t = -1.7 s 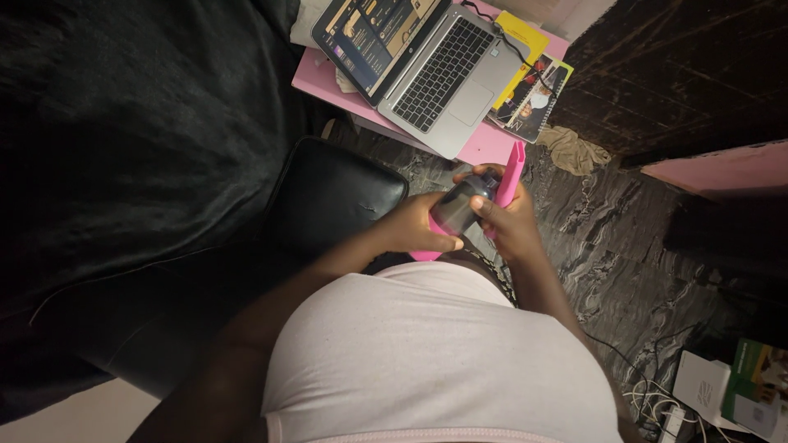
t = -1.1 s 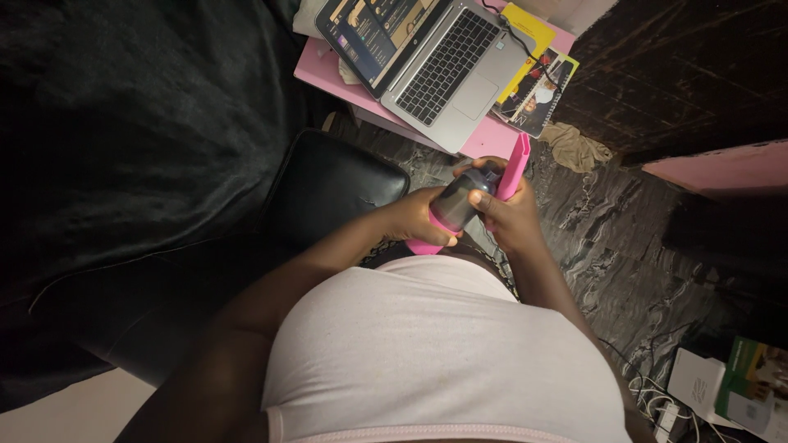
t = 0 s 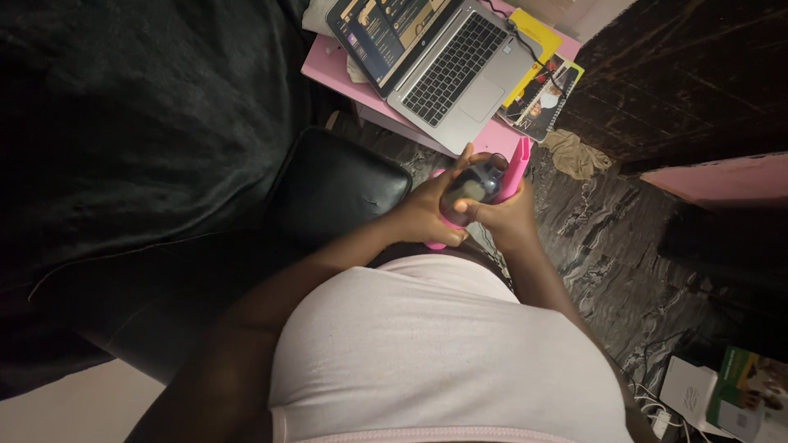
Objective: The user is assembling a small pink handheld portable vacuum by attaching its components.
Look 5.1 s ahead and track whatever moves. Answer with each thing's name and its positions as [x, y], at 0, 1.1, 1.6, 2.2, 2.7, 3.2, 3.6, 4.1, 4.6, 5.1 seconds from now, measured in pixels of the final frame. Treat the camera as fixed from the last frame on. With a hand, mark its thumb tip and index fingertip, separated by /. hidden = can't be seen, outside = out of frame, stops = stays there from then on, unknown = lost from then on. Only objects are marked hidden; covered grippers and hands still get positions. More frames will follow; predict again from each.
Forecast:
pink crevice nozzle attachment: [515, 170] [531, 167] [536, 165] [546, 171] [543, 174] [494, 185] [516, 193] [529, 187] [531, 183] [537, 179]
left hand: [462, 237]/[468, 146] [458, 234]/[465, 167] [464, 222]/[463, 163] [461, 225]/[472, 166] [460, 233]/[474, 170] [455, 239]/[459, 197] [452, 245]/[464, 185] [466, 233]/[474, 176] stops
right hand: [457, 206]/[469, 162] [463, 198]/[485, 156] [464, 188]/[490, 149] [469, 195]/[497, 153] [467, 208]/[488, 164] [460, 207]/[475, 176] [460, 211]/[483, 179] [465, 197]/[486, 175] [470, 196]/[490, 171] [475, 198]/[496, 164]

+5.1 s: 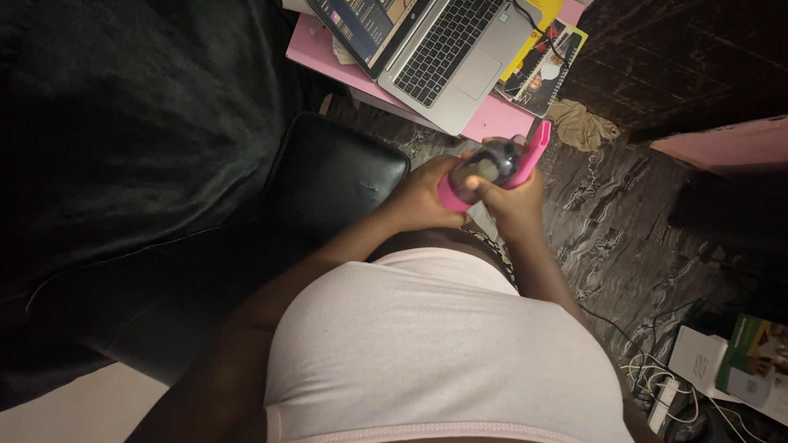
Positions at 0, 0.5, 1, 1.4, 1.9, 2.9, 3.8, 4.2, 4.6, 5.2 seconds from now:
pink handheld vacuum with smoky clear dust cup: [469, 180] [462, 192] [463, 171] [465, 179] [468, 177] [441, 171] [481, 184] [480, 185] [464, 171] [479, 162]
pink crevice nozzle attachment: [532, 155] [550, 158] [536, 153] [545, 159] [545, 159] [486, 179] [449, 159] [452, 155] [429, 223] [442, 223]
left hand: [466, 222]/[465, 158] [441, 183]/[464, 166] [473, 203]/[448, 166] [477, 210]/[456, 154] [479, 210]/[456, 154] [421, 163]/[470, 166] [481, 219]/[472, 176] [484, 222]/[477, 169] [470, 199]/[472, 160] [476, 194]/[482, 178]
right hand: [469, 181]/[489, 143] [498, 214]/[499, 141] [497, 169]/[504, 117] [488, 170]/[504, 135] [495, 165]/[507, 136] [488, 168]/[496, 145] [488, 164]/[527, 132] [487, 169]/[531, 133] [516, 142]/[524, 107] [509, 167]/[512, 106]

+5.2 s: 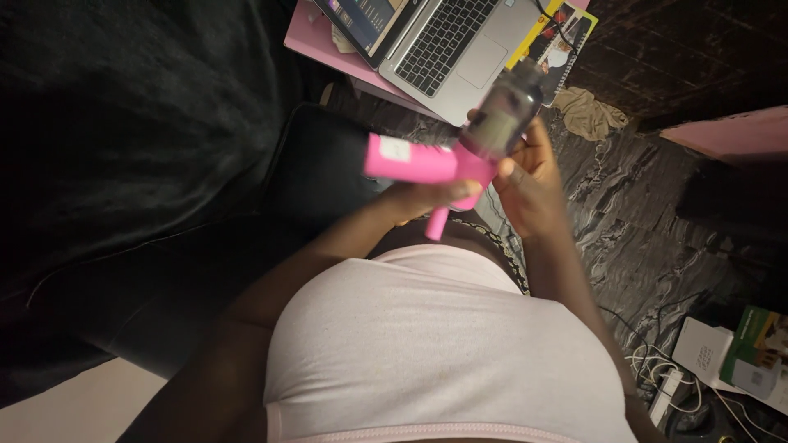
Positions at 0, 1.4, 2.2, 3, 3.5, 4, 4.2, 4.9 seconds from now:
pink handheld vacuum with smoky clear dust cup: [474, 158] [467, 156] [472, 168] [461, 170] [465, 193] [473, 191] [474, 189] [468, 187]
pink crevice nozzle attachment: [438, 220] [420, 111] [424, 128] [409, 127] hidden hidden hidden hidden
left hand: [471, 190]/[478, 173] [468, 198]/[441, 132] [468, 191]/[443, 146] [448, 190]/[429, 145] [455, 234]/[462, 151] [467, 228]/[462, 164] [469, 225]/[460, 168] [465, 221]/[456, 163]
right hand: [504, 163]/[506, 100] [546, 165]/[523, 105] [523, 147]/[520, 135] [511, 155]/[514, 136] [477, 196]/[499, 164] [447, 190]/[483, 156] [450, 195]/[484, 155] [444, 198]/[474, 157]

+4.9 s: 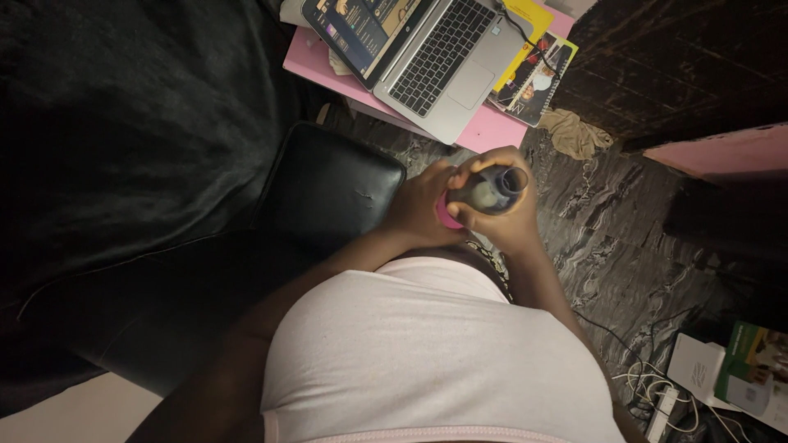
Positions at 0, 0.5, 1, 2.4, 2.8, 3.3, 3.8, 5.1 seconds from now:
pink handheld vacuum with smoky clear dust cup: [473, 199] [455, 201] [438, 183] [443, 196] [442, 203] [458, 206] [483, 167] [443, 171]
pink crevice nozzle attachment: hidden hidden [411, 226] hidden hidden hidden [422, 186] hidden
left hand: [470, 232]/[461, 176] [457, 241]/[465, 189] [438, 190]/[449, 166] [463, 199]/[454, 160] [447, 222]/[456, 190] [472, 218]/[472, 188] [461, 203]/[445, 133] [449, 183]/[415, 128]
right hand: [449, 209]/[479, 170] [473, 199]/[484, 148] [476, 210]/[487, 182] [465, 227]/[475, 203] [459, 258]/[451, 223] [466, 230]/[475, 202] [469, 210]/[484, 175] [505, 179]/[489, 170]

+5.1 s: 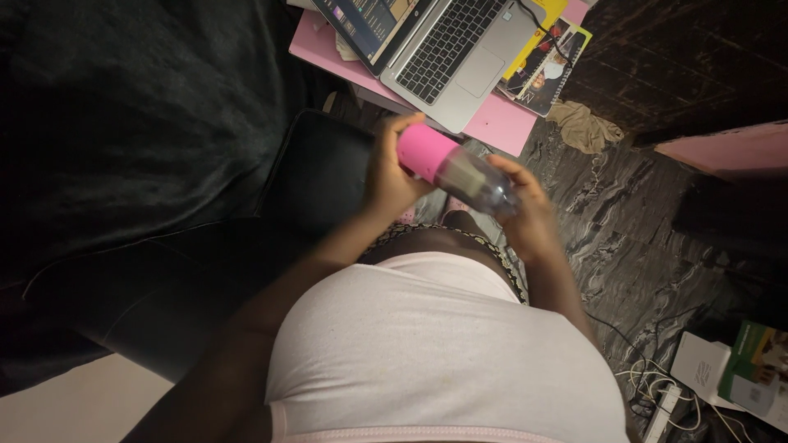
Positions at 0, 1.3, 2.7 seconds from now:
pink handheld vacuum with smoky clear dust cup: [446, 164] [436, 157] [472, 181]
left hand: [452, 176]/[419, 119] [429, 167]/[402, 125] [475, 209]/[475, 151]

